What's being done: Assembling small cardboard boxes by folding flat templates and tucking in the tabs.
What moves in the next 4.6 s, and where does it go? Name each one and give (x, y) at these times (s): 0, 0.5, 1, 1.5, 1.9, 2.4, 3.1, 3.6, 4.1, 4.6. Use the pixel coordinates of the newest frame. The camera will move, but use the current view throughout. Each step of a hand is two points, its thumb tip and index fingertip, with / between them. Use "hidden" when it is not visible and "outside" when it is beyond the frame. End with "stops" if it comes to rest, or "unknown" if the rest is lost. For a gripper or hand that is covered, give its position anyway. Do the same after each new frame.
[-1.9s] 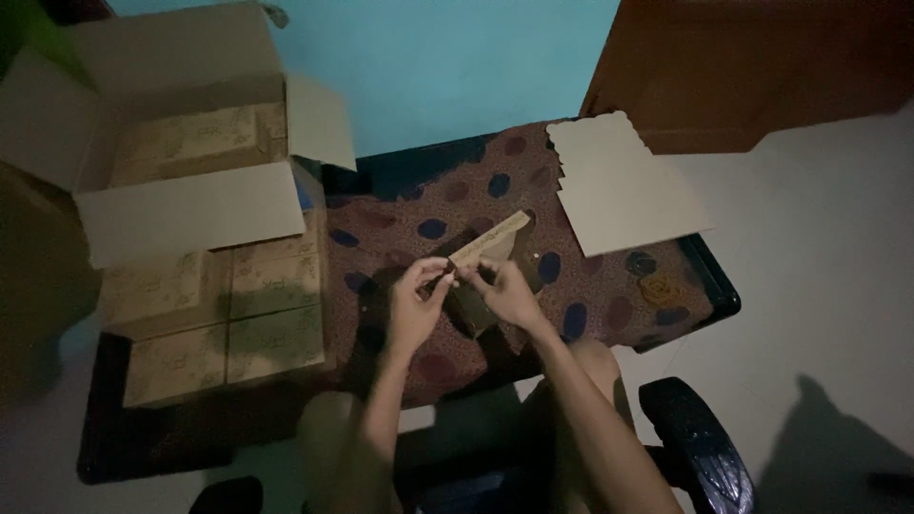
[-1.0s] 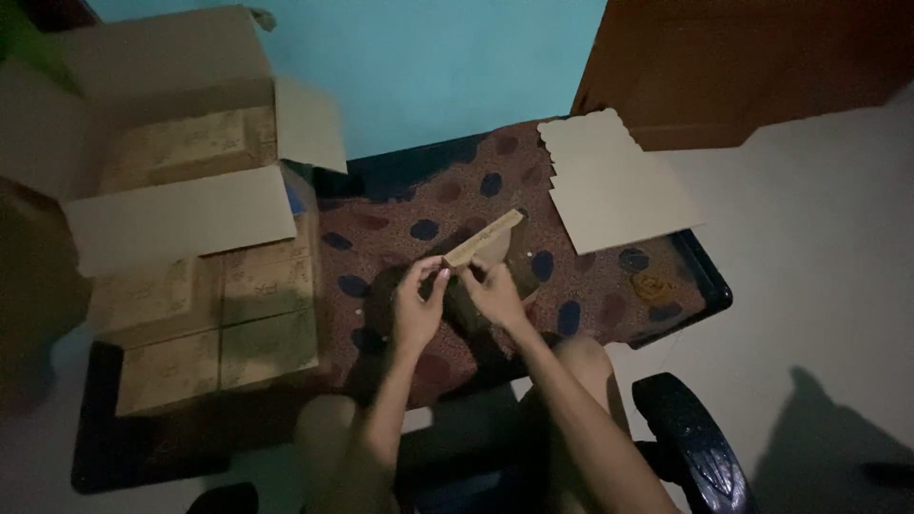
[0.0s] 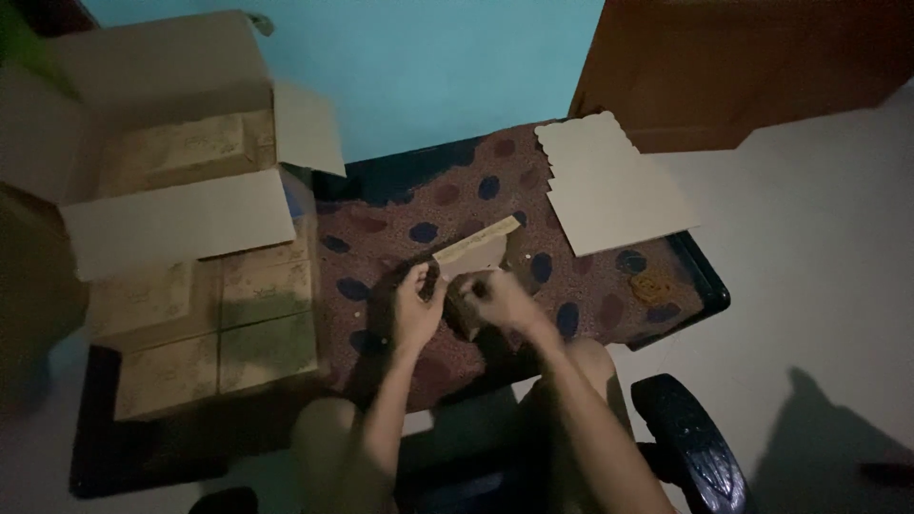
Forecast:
small printed brown cardboard box: (483, 270) (479, 277) (451, 291) (446, 279) (447, 288) (450, 291) (451, 294) (445, 282) stops
left hand: (444, 272)/(427, 265) (453, 276)/(438, 281) (410, 280)/(408, 286) (411, 279)/(392, 265) (422, 294)/(426, 285) (443, 282)/(431, 278) (415, 290)/(416, 284) (410, 290)/(399, 263) (400, 283)/(393, 261) (407, 283)/(392, 267)
right hand: (463, 290)/(478, 303) (504, 269)/(518, 244) (488, 275)/(488, 275) (484, 264)/(500, 234) (486, 282)/(484, 282) (468, 281)/(464, 272) (513, 283)/(511, 290) (488, 284)/(494, 254) (478, 270)/(477, 267) (483, 267)/(484, 267)

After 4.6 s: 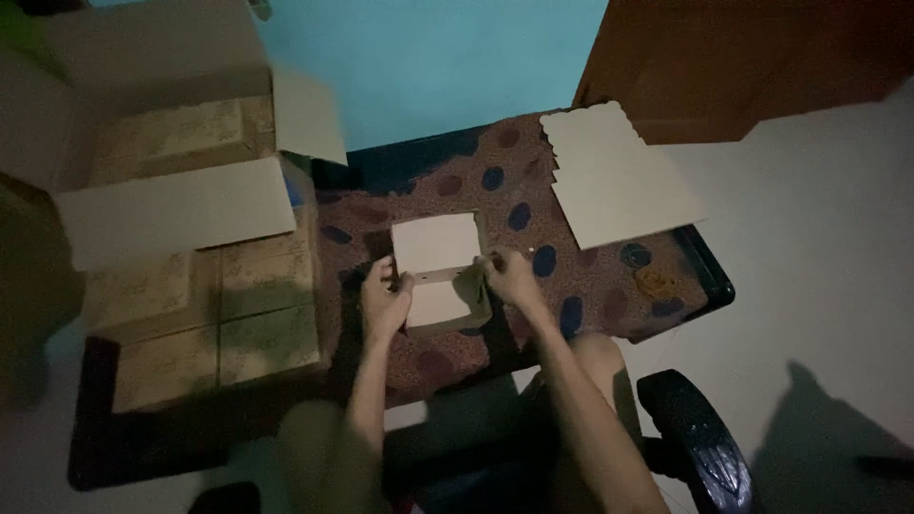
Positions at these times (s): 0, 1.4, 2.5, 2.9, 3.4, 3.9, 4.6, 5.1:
small printed brown cardboard box: (441, 271) (444, 288) (442, 291) (442, 289) (442, 290) (441, 290) (445, 285) (450, 284)
left hand: (407, 276)/(393, 259) (418, 305)/(408, 271) (427, 336)/(400, 275) (444, 296)/(441, 269) (433, 298)/(421, 262) (456, 319)/(404, 260) (445, 315)/(402, 255) (447, 314)/(410, 259)
right hand: (485, 261)/(486, 260) (487, 285)/(465, 259) (465, 330)/(462, 260) (448, 313)/(439, 268) (439, 331)/(462, 257) (448, 324)/(480, 249) (527, 262)/(522, 252) (656, 274)/(659, 281)

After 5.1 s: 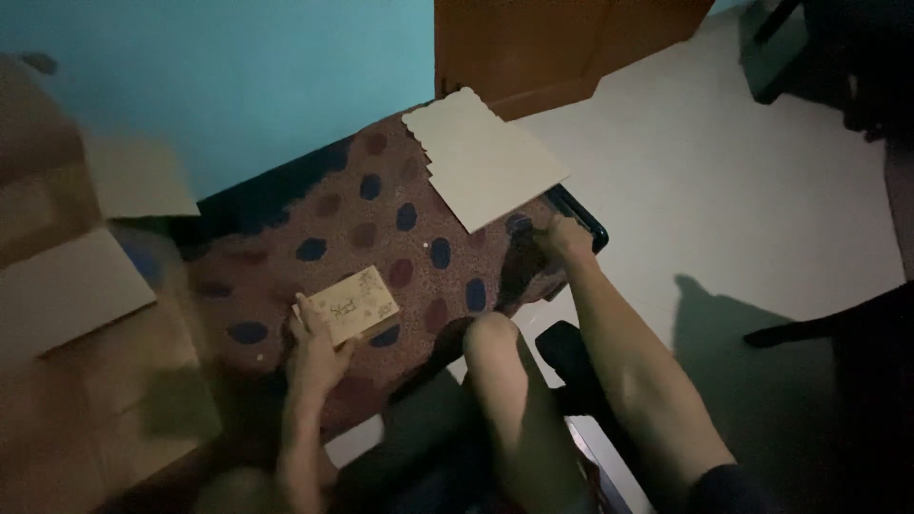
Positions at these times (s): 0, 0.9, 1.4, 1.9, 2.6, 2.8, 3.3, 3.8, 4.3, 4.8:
small printed brown cardboard box: (351, 306) (336, 299) (336, 301) (321, 300) (314, 304) stops
thin yellow rubber band: hidden hidden (539, 224) (534, 221) (428, 261) (392, 305) (373, 318) (376, 319) (380, 312) (351, 321)
left hand: (354, 337)/(299, 294) (324, 336)/(312, 286) (365, 333)/(323, 293) (368, 327)/(361, 291) (388, 321)/(369, 288) (399, 330)/(387, 305) (338, 332)/(340, 326) (308, 363)/(348, 345) (305, 366)/(332, 353) (298, 373)/(332, 371)
right hand: (541, 238)/(546, 243) (544, 228)/(547, 237) (540, 219)/(546, 227) (536, 212)/(544, 214) (435, 286)/(427, 278) (394, 321)/(381, 319) (389, 307)/(391, 308) (404, 296)/(397, 294) (387, 274)/(401, 285) (368, 253)/(365, 278)

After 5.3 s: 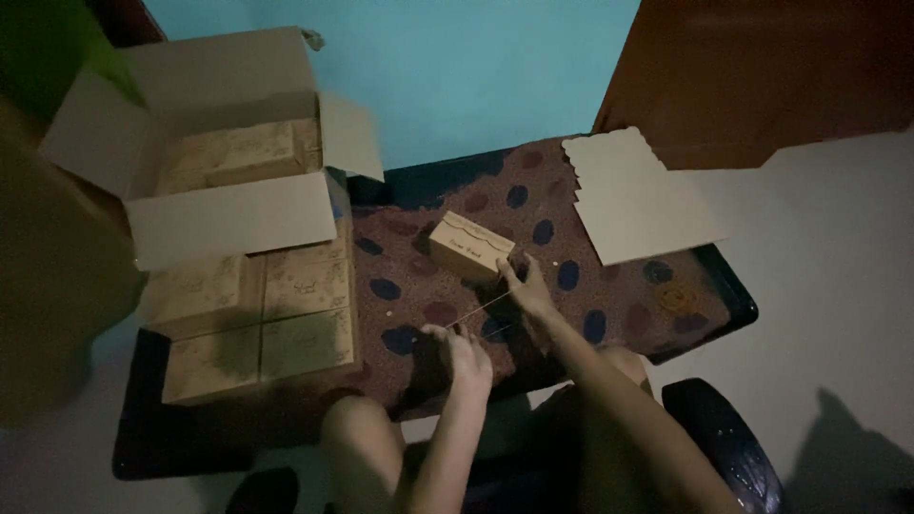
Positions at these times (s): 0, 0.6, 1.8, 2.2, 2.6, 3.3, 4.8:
small printed brown cardboard box: (471, 248) (450, 275) (456, 279) (446, 284) (453, 285) (467, 287) (464, 282)
thin yellow rubber band: (483, 307) (462, 311) hidden hidden hidden hidden hidden
left hand: (426, 324)/(436, 335) (434, 304)/(427, 310) (450, 276)/(440, 292) (429, 273)/(427, 289) (434, 285)/(413, 306) (451, 289)/(419, 292) (454, 276)/(424, 281)
right hand: (498, 261)/(526, 257) (472, 300)/(473, 272) (474, 277)/(471, 280) (465, 290)/(462, 285) (494, 259)/(479, 252) (496, 260)/(483, 263) (477, 275)/(478, 269)

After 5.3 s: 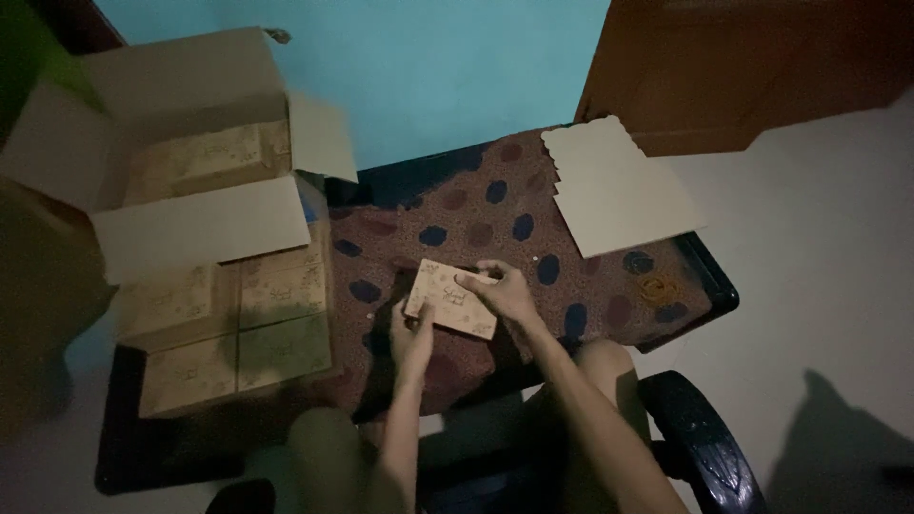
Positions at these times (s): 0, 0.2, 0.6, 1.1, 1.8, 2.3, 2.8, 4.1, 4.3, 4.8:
small printed brown cardboard box: (453, 298) (463, 299) (451, 303) (449, 296) (432, 283) (313, 275) (195, 345) (190, 353) (162, 352) (162, 352)
left hand: (436, 304)/(410, 297) (446, 310)/(419, 305) (442, 310)/(399, 312) (442, 303)/(404, 296) (409, 307)/(374, 296) (300, 293)/(237, 293) (140, 363)/(130, 370) (194, 332)/(206, 369) (304, 306)/(290, 285) (429, 338)/(428, 323)
right hand: (458, 277)/(477, 266) (462, 276)/(481, 258) (471, 279)/(483, 256) (473, 315)/(491, 285) (442, 316)/(460, 277) (317, 312)/(343, 276) (207, 390)/(218, 325) (256, 367)/(261, 325) (399, 314)/(397, 309) (574, 258)/(572, 245)

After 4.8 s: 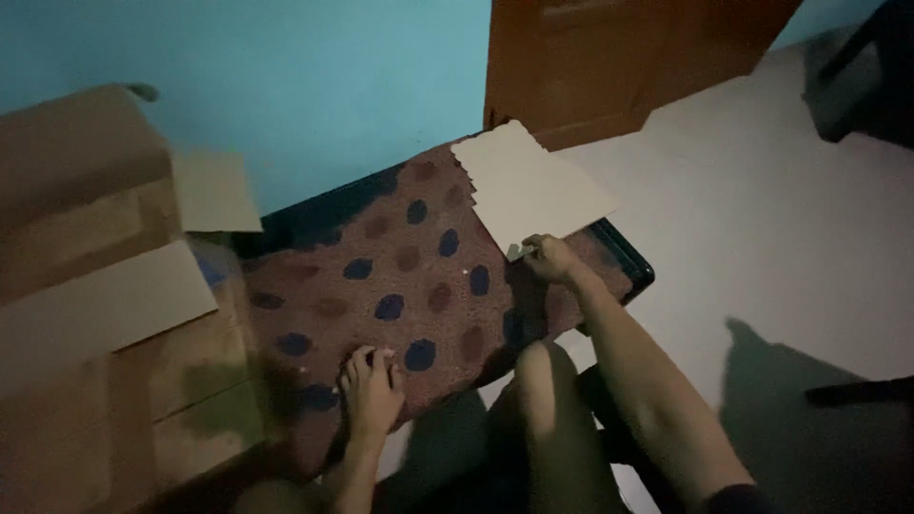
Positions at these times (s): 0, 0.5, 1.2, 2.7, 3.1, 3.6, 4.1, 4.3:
flat cardboard box template: (528, 188) (528, 188) (528, 188) (549, 162) stops
left hand: (394, 370)/(390, 355) (426, 363)/(422, 339) (432, 356)/(428, 330) stops
right hand: (527, 257)/(523, 244) (544, 247)/(537, 228) (519, 250)/(549, 220) (574, 214)/(575, 209) (566, 235)/(567, 213) (572, 225)/(569, 201) (574, 210)/(569, 198) (581, 220)/(585, 196)

